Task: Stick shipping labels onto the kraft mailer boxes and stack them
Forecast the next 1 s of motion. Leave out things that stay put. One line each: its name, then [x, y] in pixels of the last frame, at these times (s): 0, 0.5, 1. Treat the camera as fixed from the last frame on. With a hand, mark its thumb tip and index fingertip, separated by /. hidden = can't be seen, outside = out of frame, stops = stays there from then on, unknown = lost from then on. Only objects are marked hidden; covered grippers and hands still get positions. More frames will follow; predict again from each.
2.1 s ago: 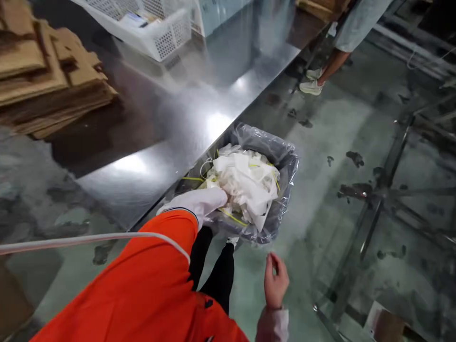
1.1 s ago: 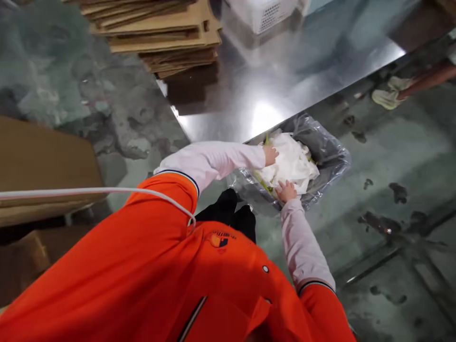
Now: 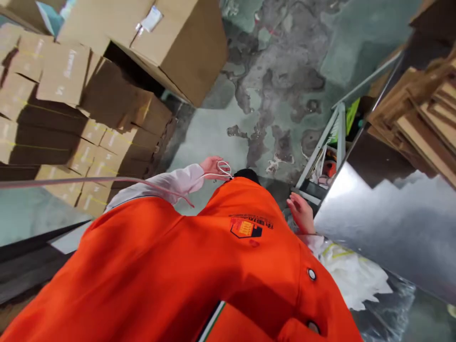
right hand: [289, 201]/[290, 196] [248, 177]/[249, 180] [267, 176]/[270, 177]

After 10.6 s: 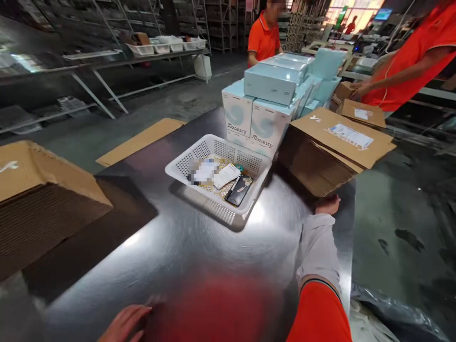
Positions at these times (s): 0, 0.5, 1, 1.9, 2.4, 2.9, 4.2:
rubber-banded stack of shipping labels: hidden [129, 159] [129, 159] [129, 159] [113, 145] [91, 123] outside

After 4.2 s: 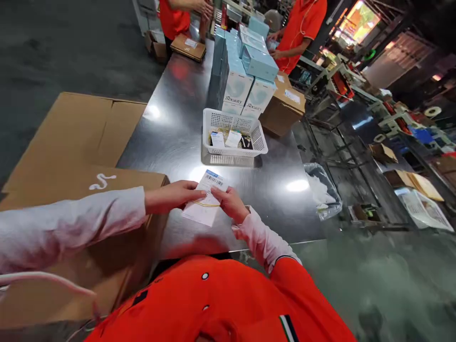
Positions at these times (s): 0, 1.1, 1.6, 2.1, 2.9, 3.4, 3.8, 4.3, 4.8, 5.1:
rubber-banded stack of shipping labels: [205, 198] [106, 138] [216, 97] [222, 109] [49, 241] [55, 252] [64, 254] [60, 258] stops
loose white shipping label: [233, 139] [233, 139] [233, 139] [237, 129] [142, 168] [128, 206] stops
pen with black ends: hidden hidden hidden [244, 131] [172, 157] [150, 169] [131, 179] [141, 176] [145, 171] [148, 168]
right hand: [212, 189]/[208, 186] [239, 143]/[242, 141] [218, 148]/[222, 145] [242, 133]/[241, 137] [160, 169]/[158, 160] unknown

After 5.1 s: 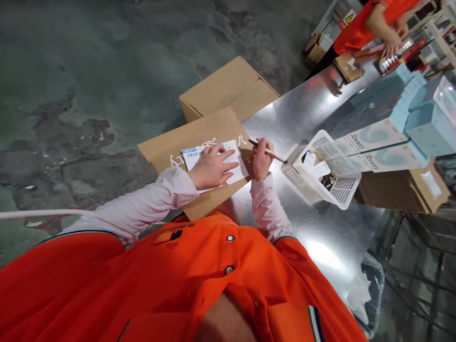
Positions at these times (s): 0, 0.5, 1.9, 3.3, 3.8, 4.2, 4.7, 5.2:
rubber-banded stack of shipping labels: [197, 163] [202, 168] [208, 173] stops
pen with black ends: [268, 152] [238, 172] [235, 156] [231, 159] stops
left hand: [232, 173]/[237, 167] [225, 167]/[228, 156] [203, 174]/[209, 172] stops
right hand: [260, 140]/[253, 143] [235, 164]/[233, 162] [209, 151]/[217, 161] [212, 153]/[219, 167] stops

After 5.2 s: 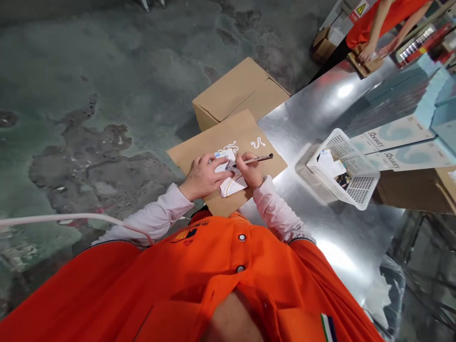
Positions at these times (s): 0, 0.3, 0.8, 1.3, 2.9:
pen with black ends: [254, 161] [254, 160] [254, 159] [258, 160] [237, 196]
left hand: [226, 176]/[231, 175] [226, 176]/[232, 175] [225, 176]/[232, 174] [226, 177]/[233, 174] [222, 169]/[215, 154]
right hand: [236, 154]/[243, 166] [237, 154]/[243, 166] [237, 153]/[244, 165] [242, 152]/[248, 166] [231, 189]/[228, 187]

